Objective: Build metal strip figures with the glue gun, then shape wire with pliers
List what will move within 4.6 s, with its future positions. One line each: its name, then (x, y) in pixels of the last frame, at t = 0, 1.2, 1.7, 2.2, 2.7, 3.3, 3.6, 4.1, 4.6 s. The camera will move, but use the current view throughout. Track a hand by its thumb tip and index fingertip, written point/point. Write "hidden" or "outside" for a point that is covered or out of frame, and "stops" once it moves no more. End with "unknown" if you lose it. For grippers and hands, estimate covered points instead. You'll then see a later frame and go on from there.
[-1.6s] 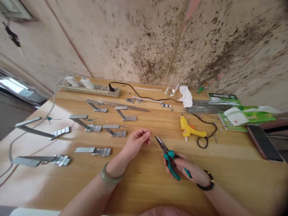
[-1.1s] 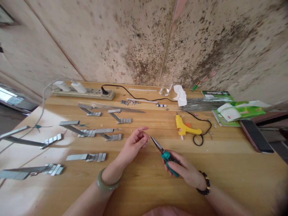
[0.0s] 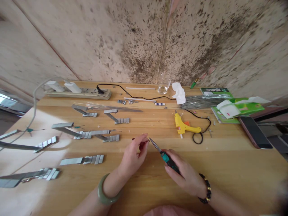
left hand: (145, 144)/(147, 136) (146, 145)/(149, 137) (149, 143)/(150, 141) (148, 144)/(151, 145) (148, 144)/(151, 146) (147, 141)/(149, 143) (148, 142)/(150, 146) (150, 143)/(148, 149) (149, 141)/(149, 146)

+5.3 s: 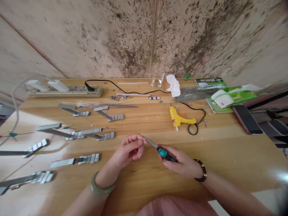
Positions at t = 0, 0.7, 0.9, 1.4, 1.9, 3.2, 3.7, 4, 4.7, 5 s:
teal-handled needle-nose pliers: (161, 151) (162, 148) (161, 148) (162, 149) (162, 149) (162, 149) (163, 150) (163, 145) (162, 146) (163, 148)
short thin wire piece: (143, 138) (145, 134) (145, 134) (145, 135) (144, 137) (145, 135) (144, 138) (145, 132) (145, 134) (144, 137)
left hand: (142, 140)/(145, 144) (144, 139)/(147, 136) (143, 139)/(147, 135) (144, 139)/(146, 138) (143, 138)/(143, 142) (144, 139)/(146, 138) (144, 138)/(144, 142) (146, 138)/(143, 128) (145, 138)/(146, 138) (144, 139)/(143, 142)
right hand: (163, 163)/(154, 150) (162, 158)/(156, 150) (162, 159)/(155, 147) (163, 160)/(157, 143) (164, 157)/(157, 143) (164, 159)/(157, 145) (164, 158)/(157, 143) (165, 155)/(159, 140) stops

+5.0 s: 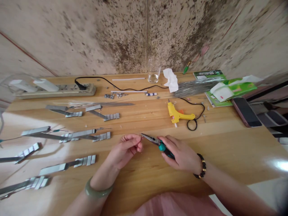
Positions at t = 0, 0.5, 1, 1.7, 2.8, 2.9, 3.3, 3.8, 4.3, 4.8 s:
short thin wire piece: (141, 136) (143, 131) (142, 133) (143, 130) (142, 133) (142, 132) (143, 131) (142, 133) (142, 133) (143, 131)
left hand: (141, 138)/(141, 141) (141, 137)/(144, 133) (141, 137)/(141, 142) (142, 137)/(142, 131) (140, 135)/(141, 141) (141, 136)/(141, 132) (139, 137)/(141, 134) (141, 136)/(140, 143) (140, 135)/(142, 141) (140, 137)/(141, 135)

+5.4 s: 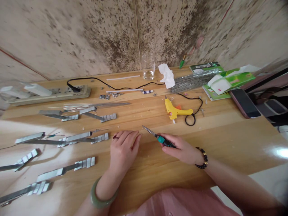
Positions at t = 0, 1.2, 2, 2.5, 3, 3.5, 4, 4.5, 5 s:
teal-handled needle-nose pliers: (160, 139) (159, 148) (158, 152) stops
short thin wire piece: (140, 130) (135, 135) (136, 136) (135, 137) stops
left hand: (138, 137)/(140, 135) (131, 132)/(130, 134) (133, 134)/(133, 135) (133, 134)/(133, 133) (131, 134)/(131, 131) (131, 134)/(132, 133) stops
right hand: (162, 148)/(154, 138) (163, 160)/(152, 148) (164, 161)/(153, 155) (165, 161)/(152, 156) (166, 162)/(152, 156) stops

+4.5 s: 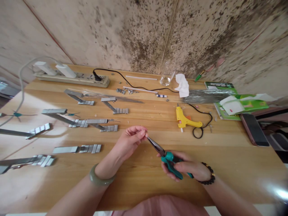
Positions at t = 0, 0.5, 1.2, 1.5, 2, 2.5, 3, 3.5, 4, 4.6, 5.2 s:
teal-handled needle-nose pliers: (167, 157) (167, 156) (167, 156) (167, 154) (167, 156) (168, 156) (169, 156) (170, 156) (168, 155) (168, 153) (168, 151)
short thin wire piece: (147, 136) (147, 136) (148, 134) (148, 133) (147, 135) (147, 135) (147, 135) (148, 136) (148, 134) (148, 133) (147, 129)
right hand: (175, 167)/(159, 157) (175, 166)/(159, 156) (178, 165)/(161, 158) (177, 163)/(161, 157) (177, 165)/(161, 158) (179, 162)/(163, 160) (181, 159)/(162, 161) (180, 159)/(164, 161) (178, 159)/(162, 159) (177, 157)/(162, 157) (178, 154)/(161, 155)

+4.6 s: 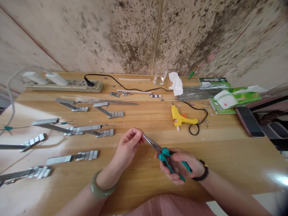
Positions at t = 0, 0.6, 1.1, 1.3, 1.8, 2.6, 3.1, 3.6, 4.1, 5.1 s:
teal-handled needle-nose pliers: (163, 154) (164, 151) (163, 154) (162, 152) (162, 152) (163, 150) (163, 147) stops
right hand: (172, 157)/(158, 158) (174, 154)/(158, 156) (171, 163)/(157, 156) (164, 163)/(156, 151) (164, 162)/(158, 144) (163, 158)/(158, 141) (165, 156)/(159, 140) (163, 156)/(158, 141) (164, 160)/(158, 142) (164, 157)/(159, 141)

